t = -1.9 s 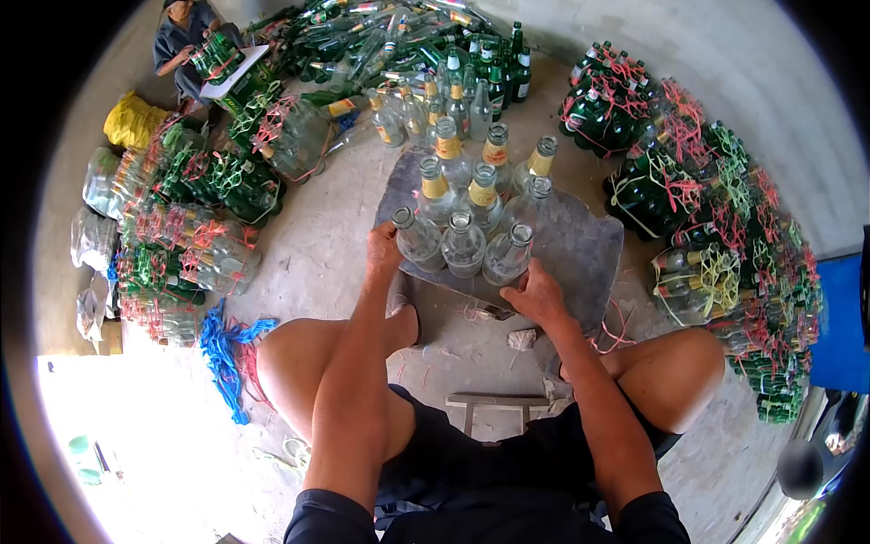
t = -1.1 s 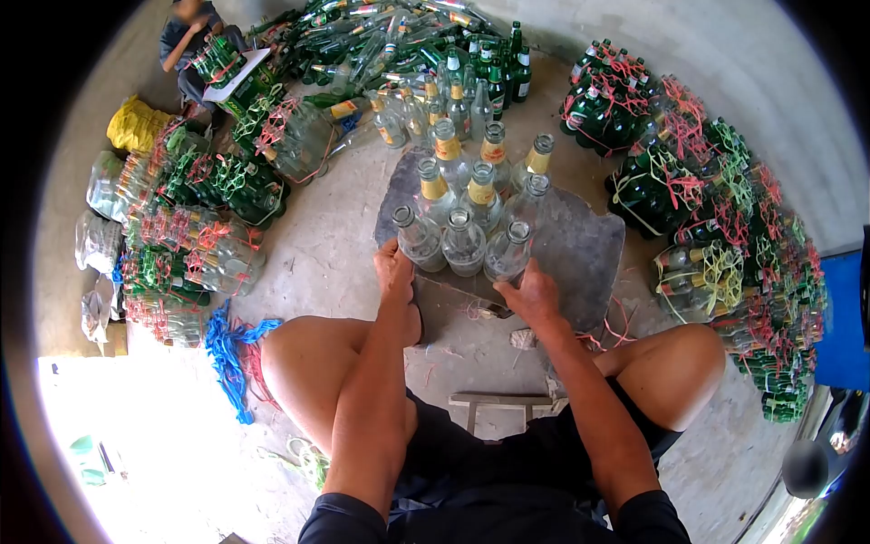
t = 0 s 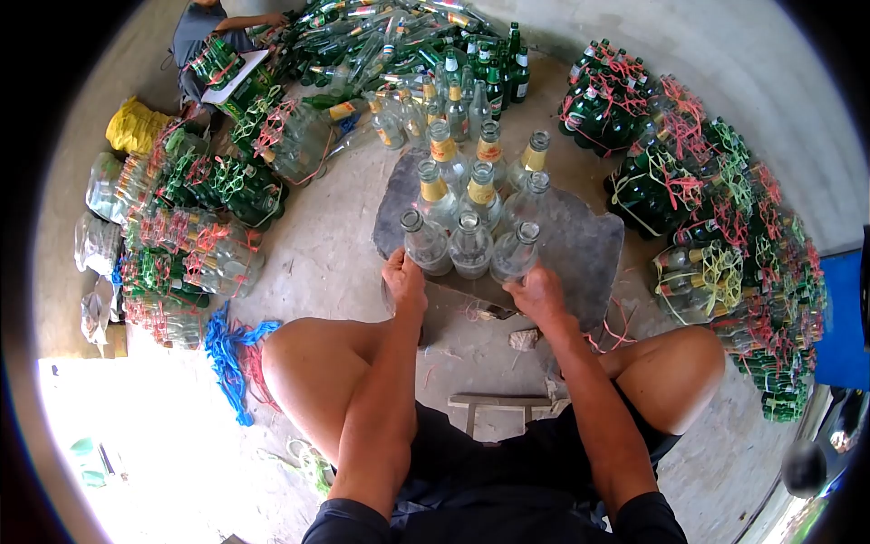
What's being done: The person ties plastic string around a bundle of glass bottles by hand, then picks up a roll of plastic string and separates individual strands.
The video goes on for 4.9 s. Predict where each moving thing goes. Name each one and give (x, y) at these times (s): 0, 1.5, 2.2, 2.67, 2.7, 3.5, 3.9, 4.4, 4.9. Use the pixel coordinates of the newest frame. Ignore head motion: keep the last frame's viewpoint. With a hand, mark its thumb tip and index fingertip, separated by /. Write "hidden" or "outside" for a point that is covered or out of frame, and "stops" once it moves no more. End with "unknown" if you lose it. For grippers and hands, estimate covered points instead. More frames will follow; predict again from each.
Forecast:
red plastic string: hidden hidden hidden (544, 258) (543, 260) (546, 270) (542, 277) (540, 289) (522, 303)
left hand: (412, 243)/(421, 251) (421, 252)/(428, 255) (423, 259)/(431, 262) (423, 259)/(428, 263) (422, 259)/(428, 263) (429, 283)/(436, 285) (437, 291)/(440, 294) (457, 309)/(462, 313) (463, 311)/(471, 312)
right hand: (507, 284)/(524, 267) (518, 280)/(533, 259) (525, 279)/(538, 260) (526, 280)/(540, 274) (526, 280)/(539, 274) (543, 286)/(546, 287) (543, 298)/(543, 301) (537, 313)/(536, 318) (490, 339)/(491, 331)

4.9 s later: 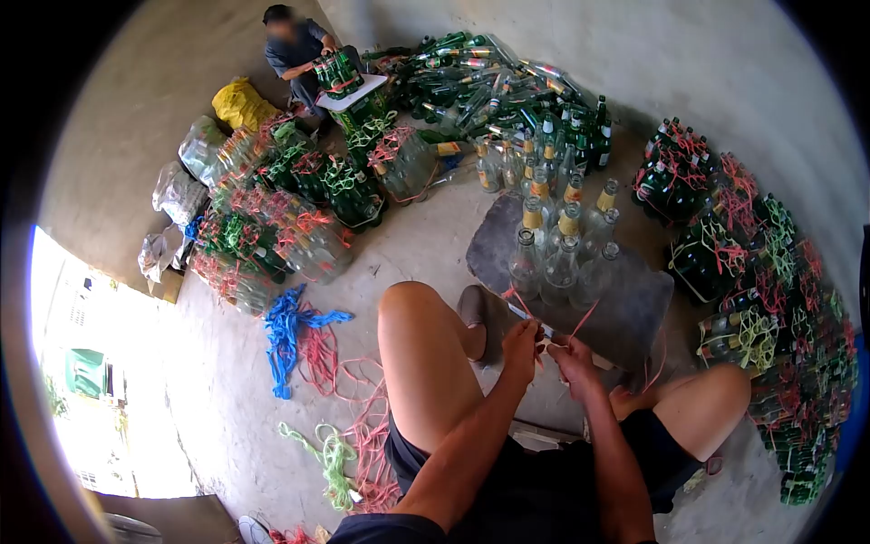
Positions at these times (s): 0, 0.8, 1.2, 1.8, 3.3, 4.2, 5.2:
left hand: (532, 322)/(538, 324) (539, 321)/(545, 324) (541, 321)/(545, 324) (548, 320)/(552, 323) (558, 306)/(560, 318) (572, 314)/(571, 309) (582, 312)/(580, 307)
right hand: (552, 346)/(552, 343) (550, 340)/(546, 351) (548, 340)/(545, 350) (552, 336)/(550, 351) (550, 353)/(551, 360) (585, 327)/(579, 330) (601, 324)/(595, 325)

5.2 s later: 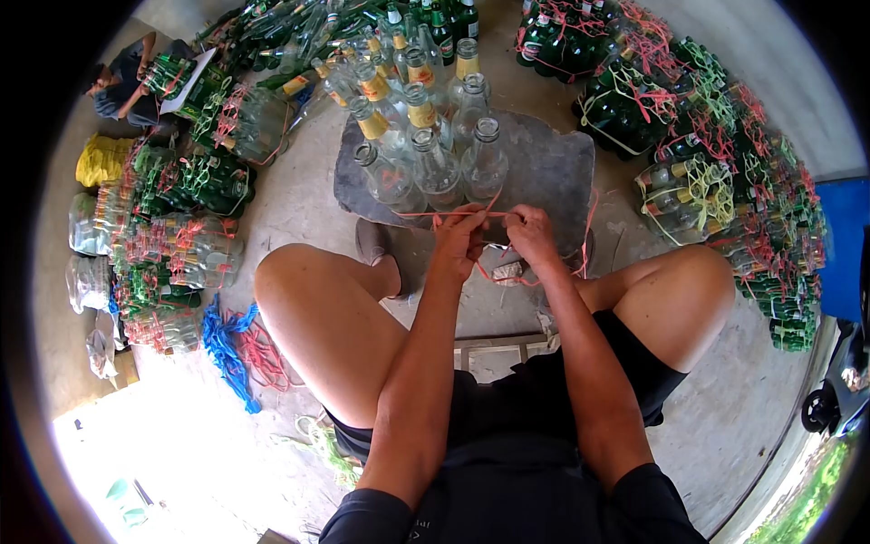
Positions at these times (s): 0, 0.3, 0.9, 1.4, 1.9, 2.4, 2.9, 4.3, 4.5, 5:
red plastic string: (489, 208) (491, 205) (489, 201) (498, 195) (499, 191) (497, 199) (495, 206) (501, 200) stops
right hand: (513, 218)/(506, 220) (515, 217)/(508, 219) (500, 195)/(493, 207) (499, 204)/(495, 205) (497, 202)/(498, 201) (498, 217)/(488, 215) (505, 226)/(515, 241) (505, 218)/(505, 220) stops

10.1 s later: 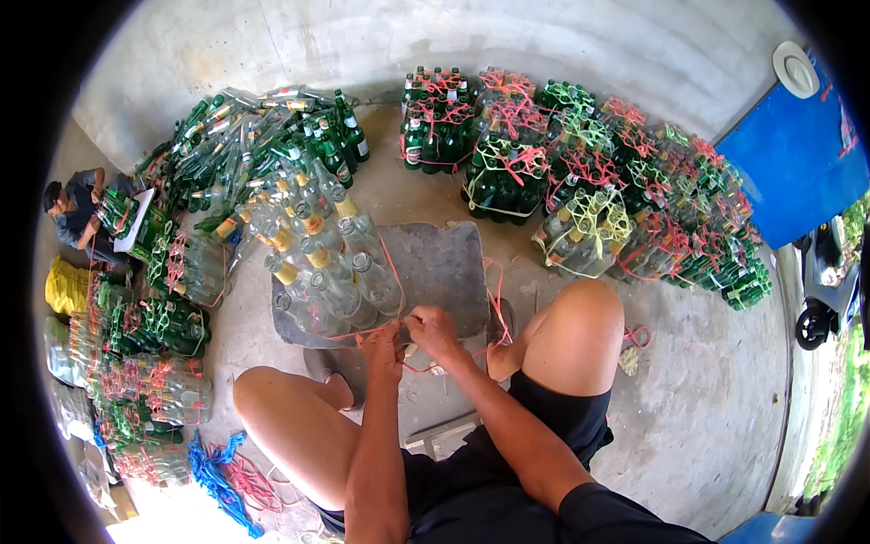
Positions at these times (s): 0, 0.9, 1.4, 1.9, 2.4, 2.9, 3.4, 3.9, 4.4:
right hand: (409, 317)/(412, 320) (407, 317)/(412, 320) (407, 318)/(412, 320) (407, 318)/(412, 320) (407, 316)/(411, 319) (407, 312)/(409, 313) (412, 299)/(415, 300) (410, 290)/(413, 292) (410, 291)/(413, 294)

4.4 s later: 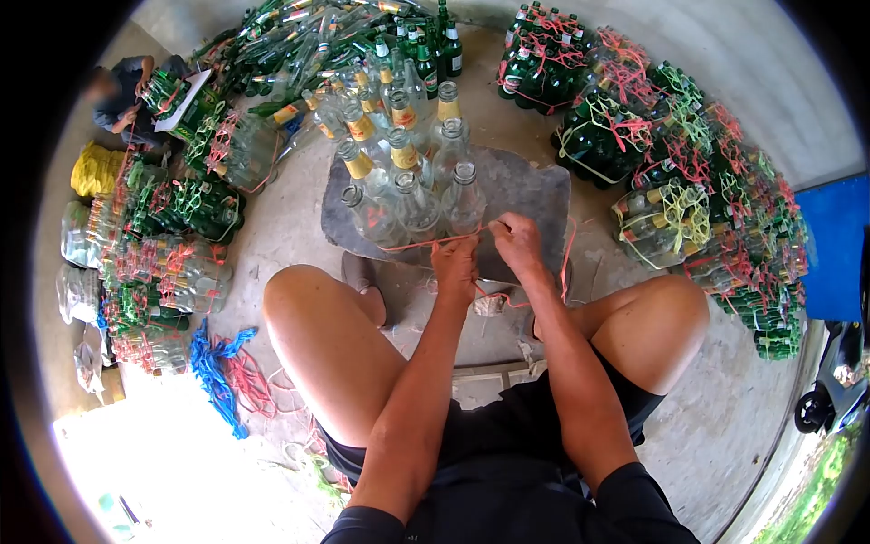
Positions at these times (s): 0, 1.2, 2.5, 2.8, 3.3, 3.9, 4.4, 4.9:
red plastic string: (478, 231) (474, 233) (454, 236) (456, 235) (433, 242) stops

